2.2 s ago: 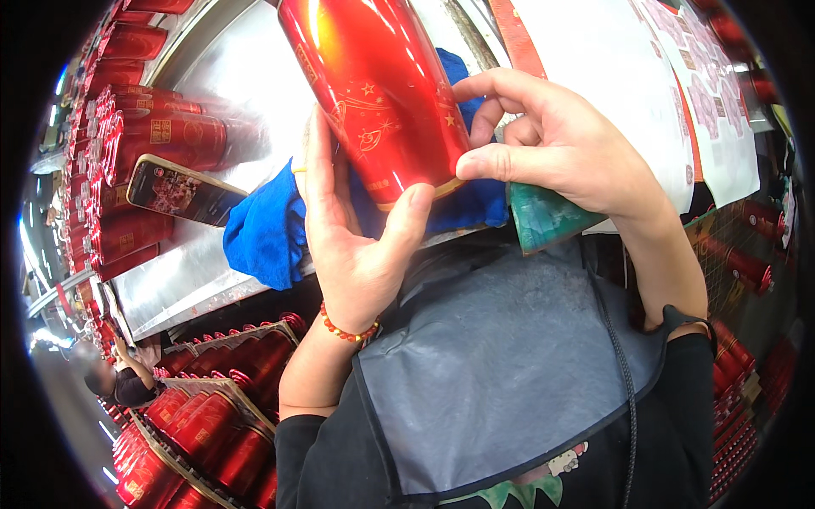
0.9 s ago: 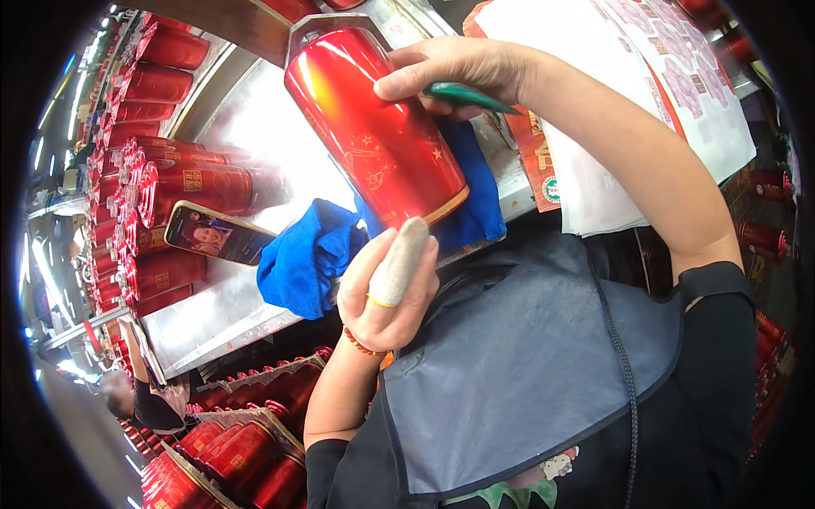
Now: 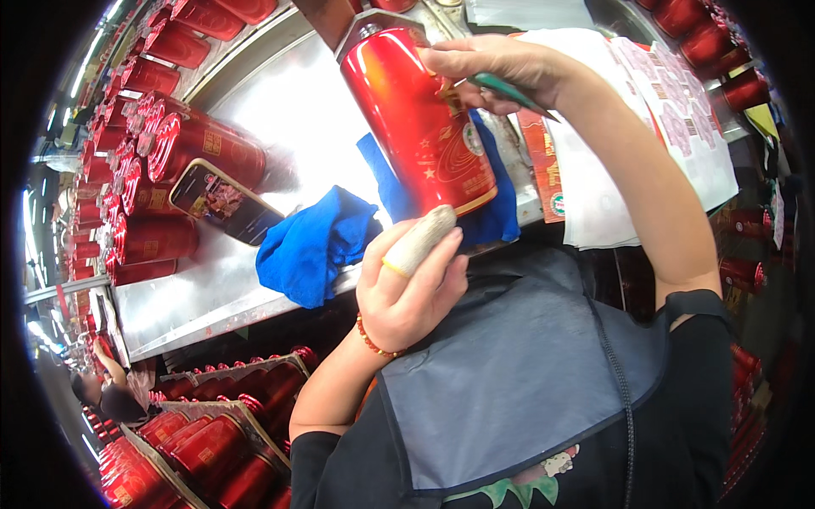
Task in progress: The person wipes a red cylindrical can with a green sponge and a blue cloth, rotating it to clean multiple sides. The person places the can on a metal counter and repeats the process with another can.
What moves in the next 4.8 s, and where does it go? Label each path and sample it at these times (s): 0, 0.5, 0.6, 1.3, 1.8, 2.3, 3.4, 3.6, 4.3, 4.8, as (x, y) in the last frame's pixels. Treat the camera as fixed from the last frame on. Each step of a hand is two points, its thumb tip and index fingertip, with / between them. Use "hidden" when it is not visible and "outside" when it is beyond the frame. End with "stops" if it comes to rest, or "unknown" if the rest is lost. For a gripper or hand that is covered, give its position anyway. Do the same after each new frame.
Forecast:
flat green scraper sponge: (509, 93) (510, 96) (494, 105) (498, 92) (489, 102) (475, 103) (484, 99) (486, 103) (543, 115) (505, 114)
left hand: (450, 254)/(458, 231) (447, 255)/(451, 227) (447, 255)/(453, 226) (447, 256)/(452, 227) (448, 257)/(454, 226) (452, 257)/(454, 226) (459, 254)/(460, 224) (456, 256)/(453, 226) (446, 205)/(397, 151) (438, 246)/(448, 227)
right hand: (413, 86)/(426, 82) (417, 88)/(424, 71) (396, 110)/(411, 69) (405, 96)/(415, 78) (402, 98)/(406, 92) (382, 110)/(401, 86) (380, 103)/(405, 73) (404, 92)/(404, 78) (448, 75)/(448, 60) (417, 106)/(420, 81)

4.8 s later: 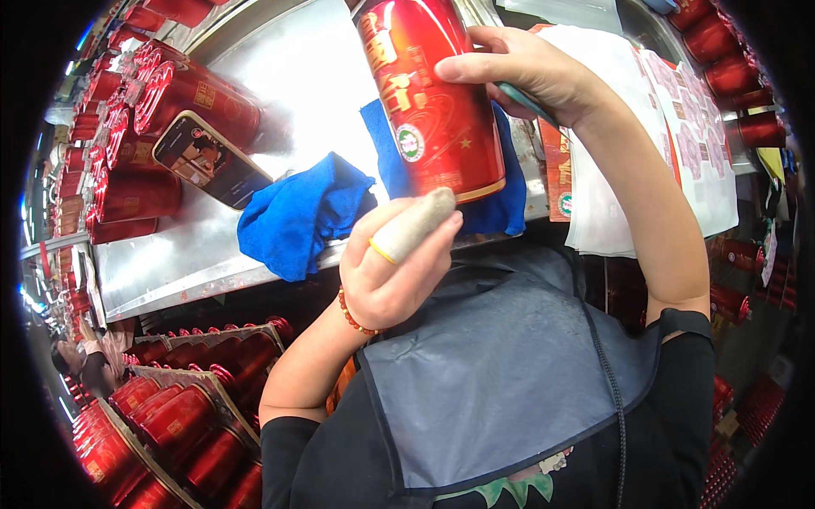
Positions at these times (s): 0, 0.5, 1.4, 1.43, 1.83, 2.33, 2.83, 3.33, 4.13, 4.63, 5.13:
red metallic bottle with gold lettering: (433, 95) (423, 88) (422, 93) (422, 92) (436, 98) (432, 91) (432, 97) (426, 89) (437, 174) (716, 308) (722, 292)
flat green scraper sponge: (526, 102) (535, 115) (521, 129) (523, 129) (563, 128) (536, 144) (572, 132) (560, 132) (585, 149) (714, 379) (715, 305)
left hand: (435, 230)/(450, 212) (474, 196)/(482, 150) (476, 216)/(503, 192) (479, 207)/(501, 177) (448, 212)/(416, 166) (458, 229)/(494, 208) (435, 204)/(410, 155) (500, 223)/(521, 197) (385, 75)/(445, 87) (607, 322)/(634, 170) (277, 145)/(288, 99)
right hand: (435, 77)/(438, 54) (422, 81)/(459, 22) (416, 96)/(436, 45) (421, 91)/(442, 40) (477, 78)/(475, 45) (445, 103)/(445, 57) (500, 68)/(483, 50) (488, 65)/(467, 52) (524, 67)/(491, 52) (732, 327)/(745, 313) (734, 281)/(732, 283)

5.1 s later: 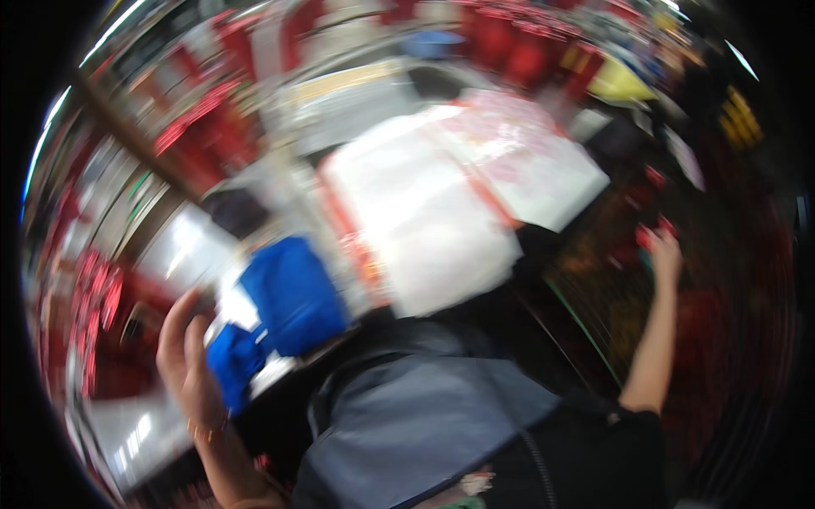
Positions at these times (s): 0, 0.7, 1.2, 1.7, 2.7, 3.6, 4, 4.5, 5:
red metallic bottle with gold lettering: hidden hidden (126, 318) (124, 317) (221, 309) (285, 261) (286, 267) (277, 275) (268, 265)
flat green scraper sponge: (647, 260) (535, 187) (505, 218) (506, 236) (371, 276) (348, 283) (447, 95) (431, 89) (412, 91)
left hand: (191, 319)/(190, 288) (106, 289)/(92, 290) (122, 312)/(92, 309) (123, 308)/(96, 304) (139, 282)/(149, 246) (225, 219)/(255, 211) (238, 260)/(246, 242) (230, 314)/(234, 286) (266, 321)/(239, 289)
right hand: (650, 227)/(652, 228) (501, 140)/(494, 128) (461, 182)/(456, 172) (466, 200)/(459, 189) (299, 268)/(281, 230) (279, 280)/(286, 246) (420, 79)/(427, 85) (407, 79)/(416, 84) (407, 65)/(410, 70)

